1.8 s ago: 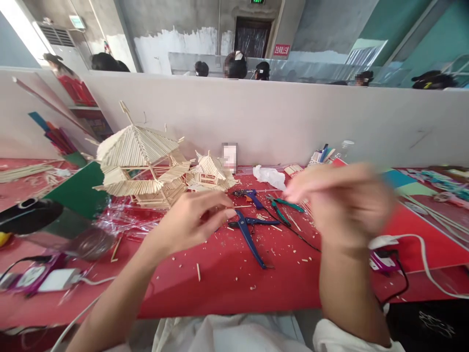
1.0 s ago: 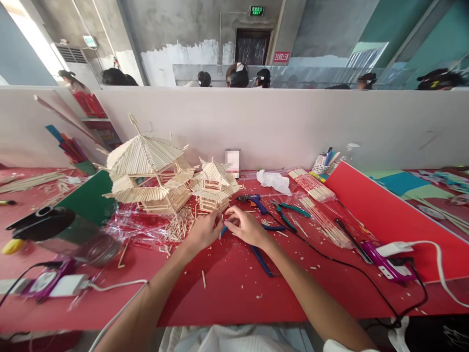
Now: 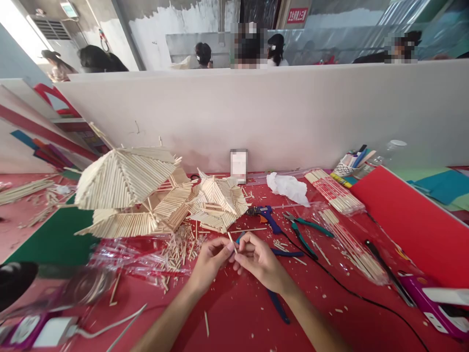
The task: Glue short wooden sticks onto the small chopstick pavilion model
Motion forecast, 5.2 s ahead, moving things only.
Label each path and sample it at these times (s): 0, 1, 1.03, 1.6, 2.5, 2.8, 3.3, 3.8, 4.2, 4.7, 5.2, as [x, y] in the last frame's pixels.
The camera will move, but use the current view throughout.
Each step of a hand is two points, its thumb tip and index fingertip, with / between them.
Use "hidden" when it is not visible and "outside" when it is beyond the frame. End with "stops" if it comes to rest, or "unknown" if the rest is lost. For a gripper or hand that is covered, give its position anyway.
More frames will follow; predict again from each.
blue pen: [238, 241] [238, 241] [238, 241] [238, 241] [238, 241] [238, 241] [238, 241] [237, 245] [226, 251] [234, 249] [257, 265]
wooden chopstick length: [232, 242] [236, 271] [236, 274] [238, 263] [232, 259] [231, 258] [230, 257] [228, 254] [229, 254] [231, 254] [232, 256]
left hand: [237, 244]/[235, 255] [239, 258]/[244, 252] [239, 261]/[246, 252] [239, 274]/[243, 246] [240, 267]/[239, 243] [239, 264]/[238, 243] stops
right hand: [234, 254]/[243, 253] [245, 243]/[247, 249] [245, 243]/[248, 248] [238, 238]/[238, 235] [257, 232]/[255, 236] [258, 234]/[255, 239] [260, 234]/[258, 237] [235, 249]/[232, 249] [235, 249]/[225, 242] [231, 252]/[231, 253] [253, 260]/[249, 265]

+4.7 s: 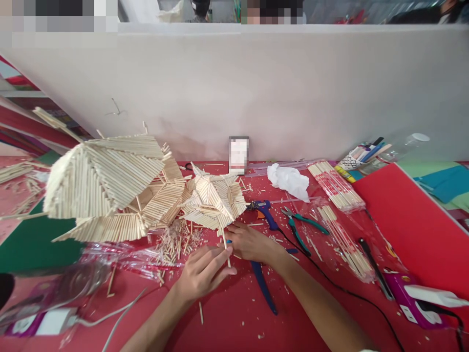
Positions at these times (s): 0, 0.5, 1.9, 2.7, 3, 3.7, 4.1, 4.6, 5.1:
blue pen: [229, 242] [249, 262] [247, 229] [272, 235] [263, 236] [236, 237] [231, 237] [239, 255] [243, 253]
translucent pen cap: hidden [226, 236] [226, 236] [226, 236] [226, 236] hidden hidden [226, 262] [227, 256]
wooden chopstick length: [226, 247] [226, 249] [225, 249] [231, 253] [239, 247] [244, 293] [240, 297] [222, 280] [216, 271]
left hand: [232, 271]/[233, 250] [232, 271]/[233, 250] [232, 272]/[232, 252] [234, 278]/[237, 259] [229, 267]/[240, 262] [226, 285]/[239, 289] [222, 287]/[232, 295] [222, 282]/[223, 280] [222, 261]/[217, 270]
right hand: [226, 248]/[226, 249] [248, 264]/[244, 266] [240, 231]/[236, 230] [267, 238]/[257, 233] [256, 236]/[248, 234] [229, 238]/[232, 237] [226, 238]/[227, 234] [230, 256]/[228, 253] [241, 256]/[233, 259]

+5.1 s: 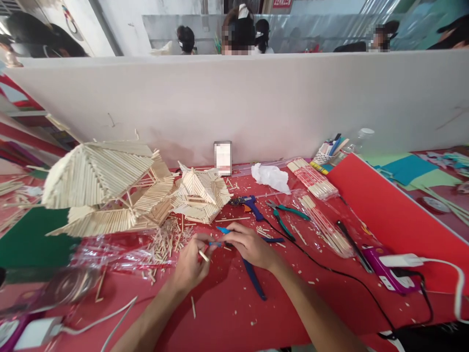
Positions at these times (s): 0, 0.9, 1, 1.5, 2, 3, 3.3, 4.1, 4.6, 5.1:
blue pen: [225, 231] [230, 240] [230, 240] [231, 247] [227, 255] [219, 271] stops
dark blue cutting pliers: [251, 271] [251, 271] [251, 271] [251, 271] [251, 271] [251, 271] [251, 271] [247, 250] [253, 238] [243, 245]
wooden chopstick length: [204, 255] [198, 254] [198, 254] [210, 258] [215, 250] [220, 244] [221, 247] [221, 243] [221, 242] [221, 247]
left hand: [209, 246]/[204, 254] [207, 242]/[201, 252] [207, 243]/[201, 252] [216, 252]/[210, 255] [207, 253]/[213, 258] [214, 254]/[222, 240] [221, 258]/[226, 236] [225, 252]/[225, 234] [223, 249]/[223, 229] [225, 253]/[225, 234]
right hand: [227, 240]/[220, 245] [232, 241]/[219, 236] [232, 242]/[219, 237] [226, 251]/[212, 238] [234, 235]/[220, 229] [219, 251]/[211, 246] [226, 233]/[231, 243] [246, 256]/[250, 240] [258, 245]/[250, 235] [247, 249]/[239, 247]

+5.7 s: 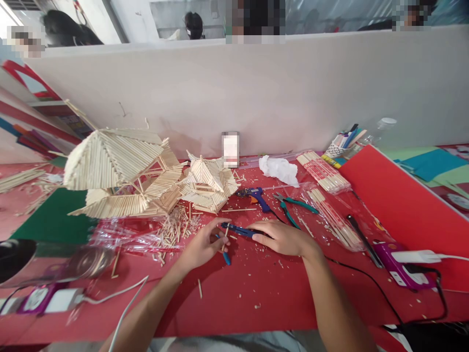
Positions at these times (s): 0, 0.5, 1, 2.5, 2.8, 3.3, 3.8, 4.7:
dark blue cutting pliers: [249, 233] [244, 234] [239, 243] [242, 242] [243, 241] [248, 238] [253, 234] [250, 251]
left hand: [230, 238]/[230, 224] [226, 236]/[228, 224] [223, 240]/[232, 226] [225, 238]/[234, 228] [225, 237]/[234, 227] [223, 236]/[234, 230] [216, 232]/[226, 230] [226, 229]/[227, 232]
right hand: [250, 236]/[243, 235] [243, 234]/[252, 236] [246, 240]/[253, 239] [244, 240]/[252, 238] [245, 239]/[253, 237] [247, 236]/[257, 232] [254, 234]/[263, 227] [228, 232]/[225, 230]

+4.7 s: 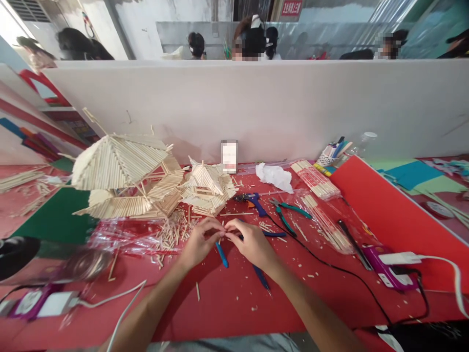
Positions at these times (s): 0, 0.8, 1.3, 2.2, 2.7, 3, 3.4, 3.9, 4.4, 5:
blue hot glue gun: [252, 198] [252, 198] [252, 198] [258, 193] [266, 214] [274, 225] [261, 229] [257, 230] [259, 226] [245, 208]
left hand: [225, 231]/[225, 233] [204, 229]/[205, 230] [222, 237]/[228, 232] [220, 231]/[224, 228] [221, 231]/[223, 229] [222, 232]/[223, 231] [221, 232]/[223, 229] [223, 233]/[224, 231] [221, 232]/[222, 231] [217, 244]/[230, 238]
right hand: [226, 233]/[224, 232] [228, 224]/[228, 223] [223, 234]/[225, 228] [265, 204]/[265, 199] [274, 222]/[269, 212] [269, 232]/[265, 222] [257, 234]/[264, 237] [253, 235]/[264, 238] [255, 231]/[262, 236] [241, 211]/[246, 220]

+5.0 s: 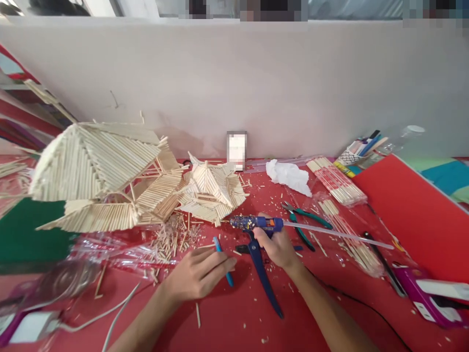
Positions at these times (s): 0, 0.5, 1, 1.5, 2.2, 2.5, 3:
blue hot glue gun: [259, 224] [260, 224] [260, 223] [264, 224] [267, 216] [262, 211] [262, 211]
short cut wooden stick piece: [237, 254] [236, 249] [235, 247] [234, 248] [232, 249] [232, 249] [227, 245]
left hand: [222, 267]/[239, 261] [219, 262]/[231, 257] [217, 259]/[228, 254] [213, 261]/[222, 255] [207, 244]/[210, 240] [218, 255]/[222, 248] [226, 253]/[228, 250]
right hand: [253, 226]/[258, 235] [255, 227]/[262, 239] [255, 227]/[254, 234] [259, 230]/[254, 236] [275, 227]/[277, 221] [252, 244]/[248, 240] [236, 260]/[224, 254]

